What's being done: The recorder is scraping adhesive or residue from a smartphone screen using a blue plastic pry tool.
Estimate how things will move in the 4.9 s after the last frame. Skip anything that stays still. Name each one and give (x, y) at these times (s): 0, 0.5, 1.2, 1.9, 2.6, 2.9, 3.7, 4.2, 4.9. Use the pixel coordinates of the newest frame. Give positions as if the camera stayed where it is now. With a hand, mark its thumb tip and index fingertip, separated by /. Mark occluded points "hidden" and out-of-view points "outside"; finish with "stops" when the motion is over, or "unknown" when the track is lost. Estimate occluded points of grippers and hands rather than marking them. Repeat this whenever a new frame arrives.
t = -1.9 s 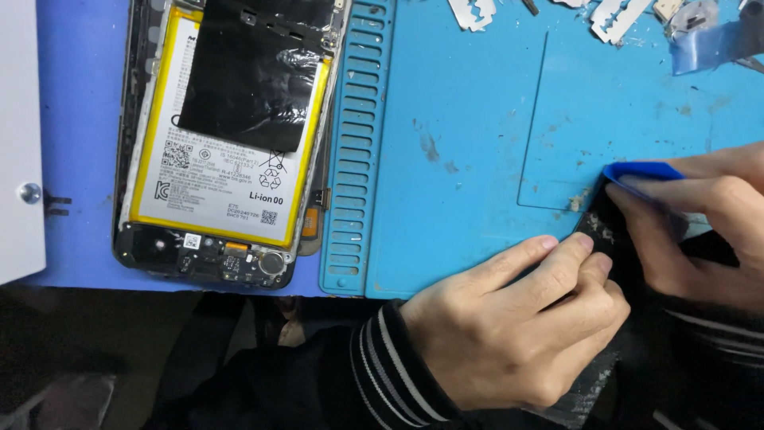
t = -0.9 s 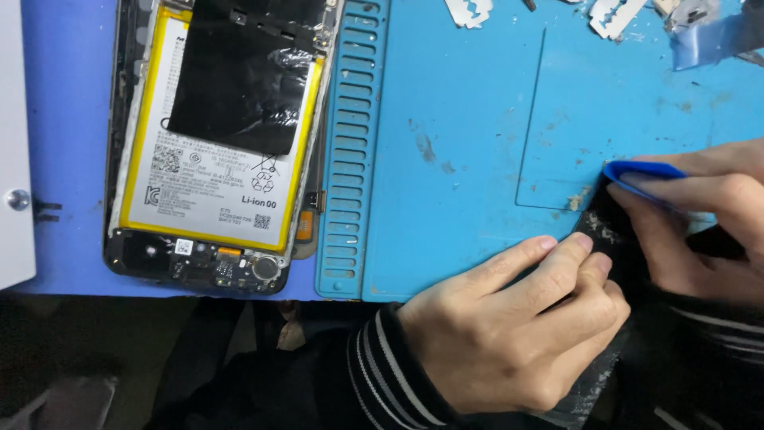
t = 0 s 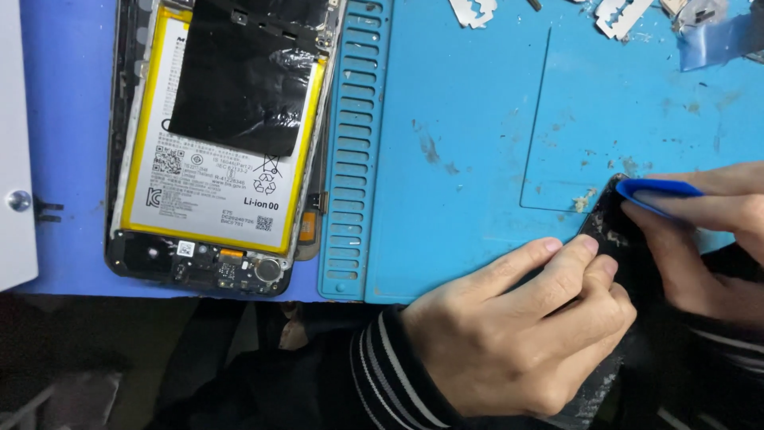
folded blue plastic pry tool: (657, 192) (655, 191) (661, 182) (653, 190) (645, 180) (659, 188) (660, 191) (640, 186) (649, 186)
right hand: (631, 201)/(661, 193) (626, 201)/(664, 187) (633, 194)/(663, 187) (625, 204)/(658, 191) (622, 193)/(652, 178) (637, 202)/(633, 187) (638, 205)/(636, 187) (616, 196)/(650, 183) (624, 200)/(650, 178)

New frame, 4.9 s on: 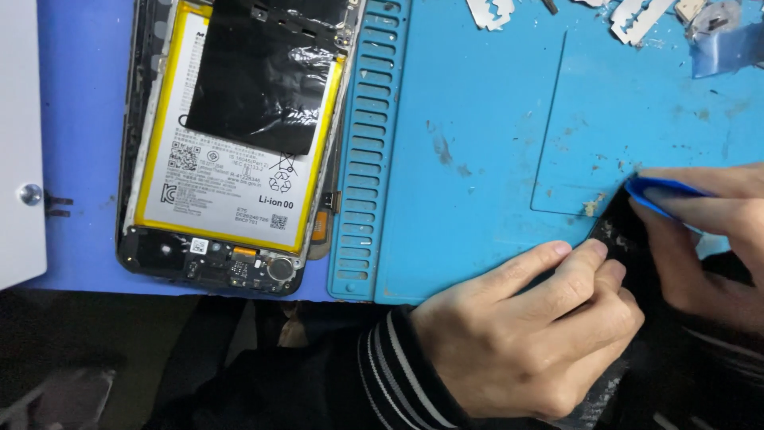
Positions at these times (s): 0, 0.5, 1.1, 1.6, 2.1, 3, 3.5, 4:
black smartphone screen panel: (618, 288) (618, 290) (653, 309) (713, 332) outside outside (639, 274) (567, 230)
folded blue plastic pry tool: (665, 193) (659, 189) (760, 213) outside outside stops
left hand: (621, 279)/(614, 290) (623, 281)/(618, 292) (644, 300)/(660, 301) (655, 339)/(727, 309) outside unknown
right hand: (638, 206)/(666, 185) (637, 206)/(657, 181) (726, 231)/(740, 203) outside (707, 244)/outside outside (679, 203)/(670, 177) outside

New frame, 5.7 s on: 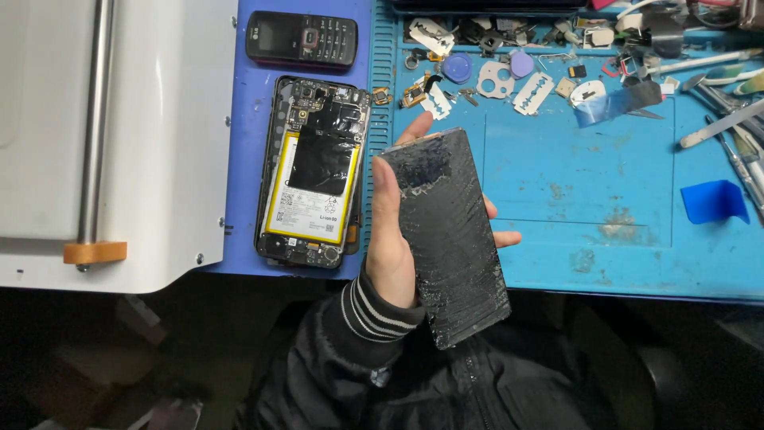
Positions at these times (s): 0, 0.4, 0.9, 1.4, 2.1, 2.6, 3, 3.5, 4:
black smartphone screen panel: (444, 238) (447, 238) (515, 224) (624, 213) (720, 177) (663, 195) (569, 161) (559, 185) (567, 208)
left hand: (372, 168)/(425, 113) (372, 157)/(436, 98) (522, 148)/(536, 73) (595, 197)/(615, 88) (666, 247)/(681, 92) (631, 236)/(634, 210) (611, 210)/(630, 163) (539, 179)/(560, 100) (567, 220)/(568, 113)

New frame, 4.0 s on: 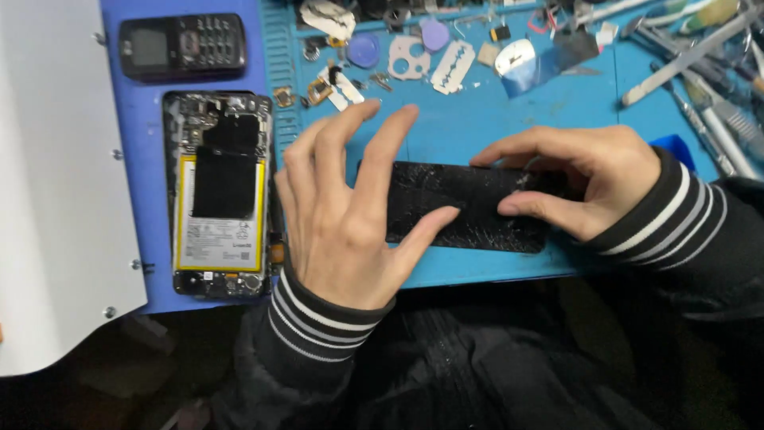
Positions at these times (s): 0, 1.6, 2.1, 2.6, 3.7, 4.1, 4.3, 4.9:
black smartphone screen panel: (460, 205) (482, 218) (475, 208) (491, 232) (493, 129) (501, 182) (504, 210) (487, 211)
folded blue plastic pry tool: (673, 152) hidden (731, 209) (651, 220) (565, 192) (583, 229) (592, 241) (593, 249)
left hand: (460, 219)/(416, 115) (524, 259)/(531, 177) (516, 256)/(508, 185) (525, 270)/(540, 218) (542, 188)/(535, 177) (489, 201)/(490, 141) (492, 216)/(474, 106) (476, 213)/(421, 22)

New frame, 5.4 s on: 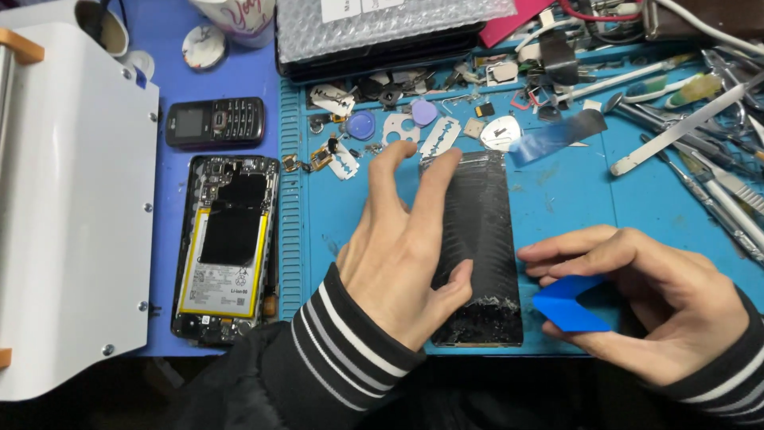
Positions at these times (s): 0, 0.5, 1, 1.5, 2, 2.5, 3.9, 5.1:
black smartphone screen panel: (473, 250) (457, 247) (449, 253) (433, 274) (440, 293) (445, 294) (446, 284) (442, 284)
folded blue plastic pry tool: (571, 303) (575, 262) (575, 255) (648, 300) (647, 356) (682, 353) (660, 376) (576, 368)
left hand: (457, 262)/(442, 146) (468, 319)/(472, 276) (458, 316)/(439, 308) (426, 364)/(408, 338) (439, 364)/(433, 364) (436, 373)/(437, 365) (432, 358)/(441, 359) (425, 373)/(435, 366)
right hand: (567, 341)/(566, 282) (570, 299)/(565, 231) (582, 287)/(564, 227) (684, 322)/(637, 273) (651, 357)/(636, 325) (691, 338)/(683, 327) (679, 367)/(663, 357) (586, 374)/(572, 354)

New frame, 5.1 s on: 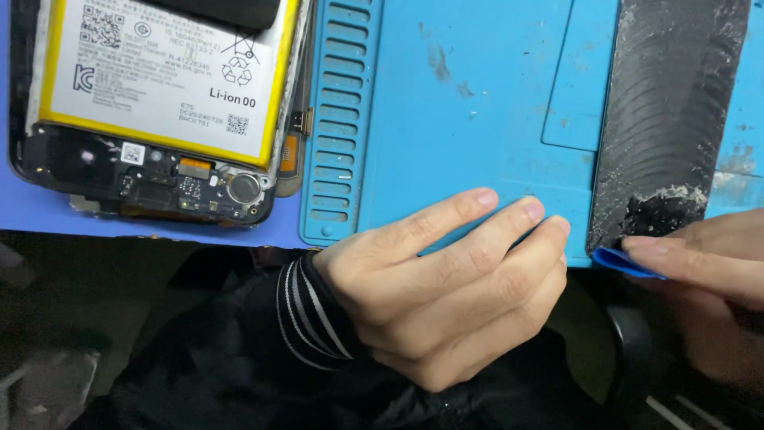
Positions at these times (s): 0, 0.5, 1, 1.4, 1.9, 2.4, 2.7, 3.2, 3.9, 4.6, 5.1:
black smartphone screen panel: (664, 113) (639, 104) (644, 109) stops
folded blue plastic pry tool: (625, 263) (633, 258) (652, 258) (606, 262) (618, 264) (606, 261) (620, 261) (609, 260) (593, 257) (608, 252) (613, 243)
left hand: (546, 264)/(562, 256) (555, 226)/(575, 189) (554, 215)/(541, 217) (553, 214)/(548, 206) (552, 226)/(555, 197) (555, 228)/(556, 201) (555, 224)/(557, 199) (554, 228)/(560, 201) (552, 220)/(557, 196) stops
right hand: (629, 269)/(638, 250) (661, 262)/(663, 248) (661, 274)/(663, 244) (649, 273)/(638, 248) (623, 271)/(638, 253) (636, 264)/(639, 252) (639, 289)/(640, 237) (630, 266)/(635, 247) (638, 280)/(612, 240) (634, 255)/(642, 239) (641, 250)/(643, 233)

